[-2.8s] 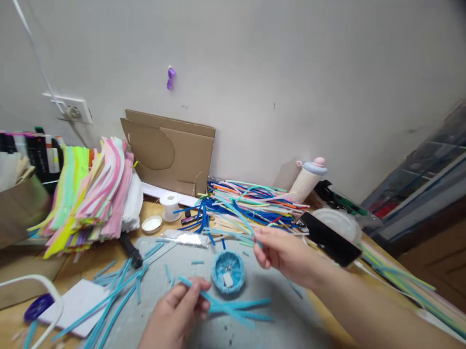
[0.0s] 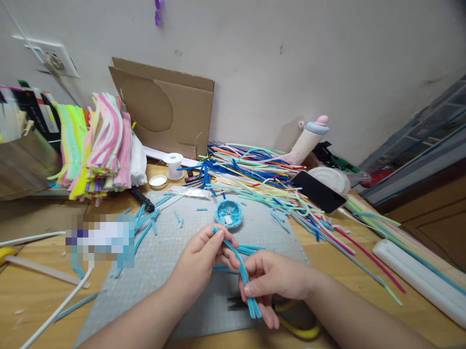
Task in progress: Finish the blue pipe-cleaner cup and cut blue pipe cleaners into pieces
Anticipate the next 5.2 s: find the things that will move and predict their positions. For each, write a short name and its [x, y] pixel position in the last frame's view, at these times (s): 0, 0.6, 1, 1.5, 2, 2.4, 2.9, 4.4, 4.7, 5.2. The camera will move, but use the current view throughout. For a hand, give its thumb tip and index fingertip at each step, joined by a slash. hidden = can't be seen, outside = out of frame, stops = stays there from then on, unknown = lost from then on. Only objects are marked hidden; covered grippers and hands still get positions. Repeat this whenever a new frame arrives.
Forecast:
bunch of cut blue pipe cleaners: [251, 249] [251, 249] [251, 249] [251, 249] [251, 249] [236, 246] [231, 247] [251, 222] [263, 216] [272, 213]
blue pipe cleaner piece: [239, 264] [239, 264] [239, 234] [239, 235] [236, 216] hidden hidden hidden hidden hidden
short blue pipe cleaner piece: [242, 269] [243, 265] [241, 235] [240, 237] [256, 211] stops
left hand: [230, 230]/[233, 241] [229, 231]/[233, 232] [228, 229]/[221, 226] [224, 231]/[221, 229] [213, 219]/[208, 221] [222, 241]/[224, 243] [213, 230]/[219, 230] [252, 242]/[252, 219] [274, 223]/[272, 227] [277, 214]/[271, 222]
right hand: [245, 292]/[245, 301] [248, 287]/[247, 295] [260, 244]/[261, 254] [260, 243]/[261, 252] [275, 210]/[273, 213] [244, 246]/[234, 244] [244, 242]/[243, 245] [249, 233]/[244, 236] [250, 236]/[240, 227] [251, 236]/[245, 235]

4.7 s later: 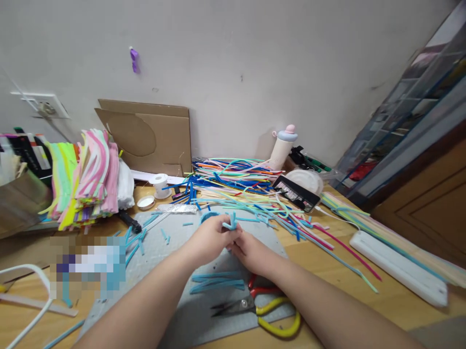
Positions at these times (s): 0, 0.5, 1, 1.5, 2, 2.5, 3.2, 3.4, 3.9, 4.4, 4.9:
bunch of cut blue pipe cleaners: [232, 225] [239, 222] [231, 231] [220, 234] [218, 233] [221, 235] [226, 239] [236, 228] [227, 227] stops
short blue pipe cleaner piece: [248, 219] [248, 219] [234, 218] [245, 215] [239, 219] [236, 221] hidden hidden hidden hidden hidden
left hand: [244, 230]/[244, 234] [244, 222]/[241, 229] [232, 220]/[231, 230] [226, 219]/[228, 224] [225, 221]/[227, 223] [225, 219]/[226, 222] [229, 219]/[228, 221] [225, 218]/[221, 207] [238, 233]/[238, 234] [237, 234]/[237, 232] [234, 244]/[232, 240]
right hand: [230, 245]/[220, 238] [230, 245]/[224, 245] [242, 222]/[237, 222] [248, 219]/[245, 215] [238, 231]/[235, 228] [235, 228]/[235, 234] [226, 251]/[222, 249] [230, 236]/[227, 243] [227, 242]/[227, 246] [228, 244]/[223, 244] [228, 246]/[224, 251]

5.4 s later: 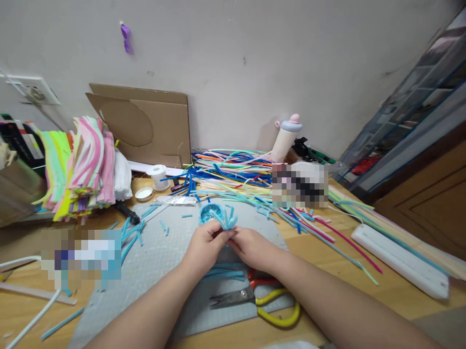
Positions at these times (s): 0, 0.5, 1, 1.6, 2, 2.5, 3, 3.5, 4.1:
bunch of cut blue pipe cleaners: [228, 223] [217, 218] [240, 211] [243, 213] [239, 221] [238, 218] [226, 247] [226, 252] [222, 225]
left hand: [231, 231]/[233, 234] [225, 224]/[223, 235] [229, 230]/[228, 224] [238, 245]/[238, 238] [242, 266]/[247, 252] [242, 263]/[248, 261] [237, 238]/[233, 237] [227, 227]/[229, 231] [219, 218]/[219, 219]
right hand: [225, 240]/[219, 242] [226, 241]/[225, 243] [229, 233]/[229, 237] [235, 228]/[235, 237] [234, 241]/[234, 248] [234, 242]/[238, 254] [226, 276]/[231, 278] [229, 287]/[236, 291] [235, 242]/[230, 245]

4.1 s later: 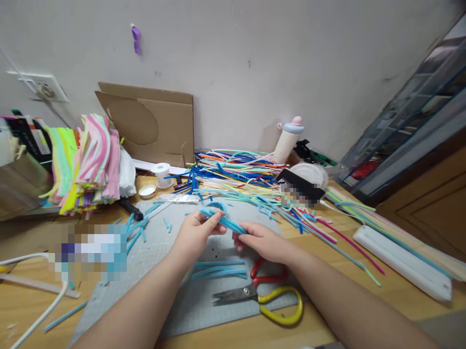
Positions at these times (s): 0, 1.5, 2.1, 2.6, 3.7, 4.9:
bunch of cut blue pipe cleaners: [226, 222] [219, 232] [217, 240] [217, 235] [221, 230] [219, 234]
left hand: [224, 214]/[224, 216] [205, 233]/[206, 225] [203, 231]/[205, 223] [180, 213]/[179, 214] [198, 226]/[199, 229] [184, 216]/[181, 217]
right hand: [239, 240]/[234, 243] [240, 237]/[242, 251] [238, 249]/[243, 260] [239, 237]/[244, 246] [230, 235]/[224, 234] [235, 230]/[229, 228]

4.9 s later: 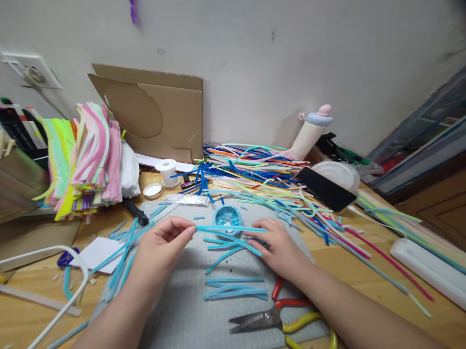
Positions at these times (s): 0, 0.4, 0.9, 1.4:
blue pipe cleaner piece: [227, 229] [224, 227] [196, 203] [202, 209]
left hand: [196, 228]/[191, 228] [196, 227]/[190, 230] [188, 217]/[186, 219] [188, 225]/[188, 224]
right hand: [253, 240]/[245, 236] [277, 217]/[269, 216] [272, 220]/[266, 220] [286, 207]/[281, 203]

